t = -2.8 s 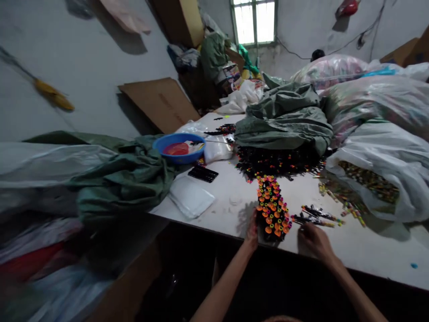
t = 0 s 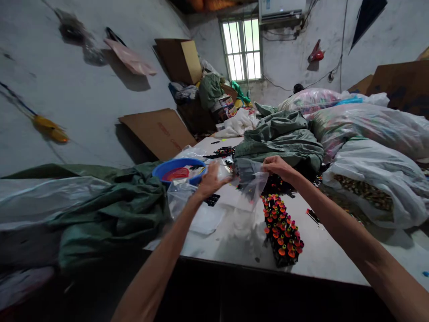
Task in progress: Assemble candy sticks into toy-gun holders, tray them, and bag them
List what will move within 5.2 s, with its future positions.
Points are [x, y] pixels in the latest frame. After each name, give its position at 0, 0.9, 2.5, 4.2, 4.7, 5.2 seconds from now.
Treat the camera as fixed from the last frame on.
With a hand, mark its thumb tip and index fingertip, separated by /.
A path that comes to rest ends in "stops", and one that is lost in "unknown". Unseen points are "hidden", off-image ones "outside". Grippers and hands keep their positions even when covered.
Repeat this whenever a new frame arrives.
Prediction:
black tray filled with candy toy guns: [282, 232] [282, 232] [282, 232] [290, 288] [301, 313] outside
clear plastic bag: [243, 185] [275, 205] [257, 174] [280, 246] [300, 282] [304, 281]
right hand: [261, 169]/[266, 170] [280, 171]/[278, 182] [277, 165]/[281, 174] [296, 248]/[293, 246] [308, 251]/[309, 254] outside

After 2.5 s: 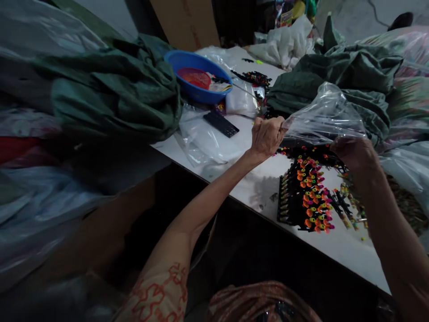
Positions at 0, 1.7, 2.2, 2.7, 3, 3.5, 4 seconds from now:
black tray filled with candy toy guns: [306, 197] [289, 243] [296, 268] [287, 278] [307, 299] [303, 299] [322, 313]
clear plastic bag: [325, 121] [287, 207] [294, 244] [293, 239] [314, 246] [310, 260] [324, 298]
right hand: [352, 123]/[345, 138] [305, 216]/[302, 212] [318, 224]/[316, 226] [302, 281]/[299, 282] [336, 296]/[329, 288] [334, 315]/outside outside

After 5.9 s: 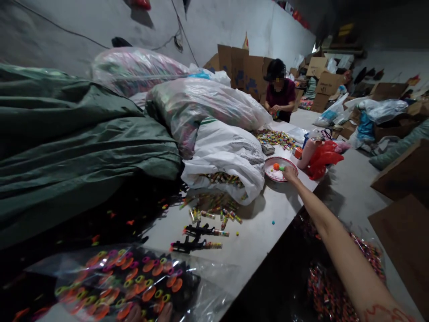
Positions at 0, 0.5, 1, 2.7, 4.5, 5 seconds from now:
black tray filled with candy toy guns: hidden hidden [131, 301] outside hidden [397, 274]
clear plastic bag: hidden hidden [137, 314] outside hidden [400, 275]
small white paper label: hidden [281, 175] [267, 279] outside hidden hidden
right hand: [285, 172]/[285, 172] [283, 176]/[283, 176] [266, 271]/[275, 281] outside unknown

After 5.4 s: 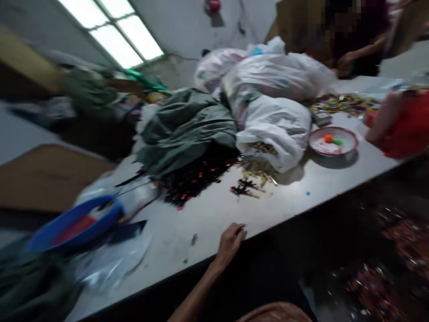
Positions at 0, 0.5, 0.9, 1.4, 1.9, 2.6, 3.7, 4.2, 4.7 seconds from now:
empty black perforated tray: [127, 233] [127, 233] [119, 242] [118, 243] [152, 208] [154, 221] stops
black toy gun with candy stick: [243, 192] [243, 192] [243, 192] [243, 192] [242, 197] [244, 208] stops
left hand: [241, 232]/[245, 229] [178, 227]/[182, 220] [141, 231]/[142, 230] [147, 226]/[143, 227] [160, 214]/[153, 208] unknown

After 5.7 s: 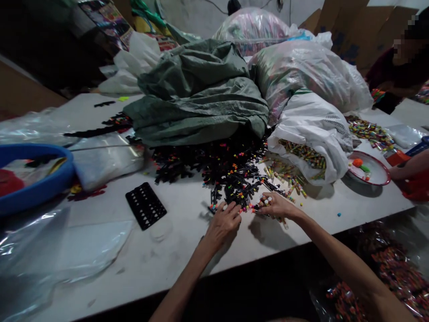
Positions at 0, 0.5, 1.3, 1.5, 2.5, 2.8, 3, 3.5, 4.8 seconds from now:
handful of candy sticks: [267, 202] [263, 215] [258, 221] [258, 212] [248, 230] [247, 233] [248, 231] [264, 202] [264, 206]
black toy gun with candy stick: [255, 208] [246, 212] [248, 231] [221, 222] [174, 213] stops
black toy gun with orange tip: [216, 210] [171, 256] [171, 256] [171, 256] [218, 238] [222, 240] [223, 239] [187, 234] [175, 230]
left hand: [237, 218]/[242, 219] [250, 221]/[251, 222] [250, 233]/[250, 240] [221, 224]/[224, 221] [231, 236]/[232, 235] [233, 237]/[234, 240] [233, 238]/[236, 240] [203, 229]/[204, 226] [236, 214]/[234, 207]
right hand: [258, 213]/[263, 208] [263, 219]/[260, 216] [261, 227]/[256, 228] [261, 214]/[258, 213] [248, 243]/[246, 239] [248, 245]/[245, 242] [250, 243]/[247, 239] [260, 216]/[256, 213] [259, 192]/[264, 189]

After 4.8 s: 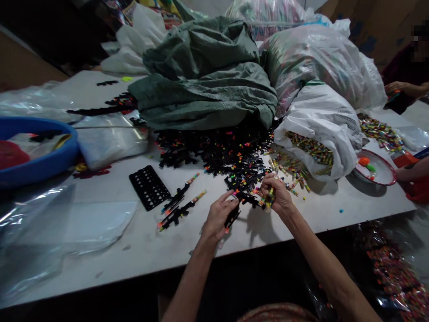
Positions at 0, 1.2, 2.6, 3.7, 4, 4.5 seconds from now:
handful of candy sticks: [269, 196] [265, 197] [243, 205] [260, 209] [259, 216] [258, 213]
black toy gun: [233, 215] [249, 216] [185, 216] stops
black toy gun: hidden hidden [234, 214] [237, 219] [238, 224] [223, 222]
left hand: [240, 202]/[237, 196] [254, 212]/[255, 211] [235, 218]/[240, 210] [243, 220]/[244, 226] [244, 226]/[245, 230] [229, 226]/[229, 229]
right hand: [265, 182]/[270, 180] [262, 182]/[268, 182] [239, 209]/[241, 205] [249, 219]/[247, 216] [251, 223]/[247, 222] [251, 221]/[250, 217]

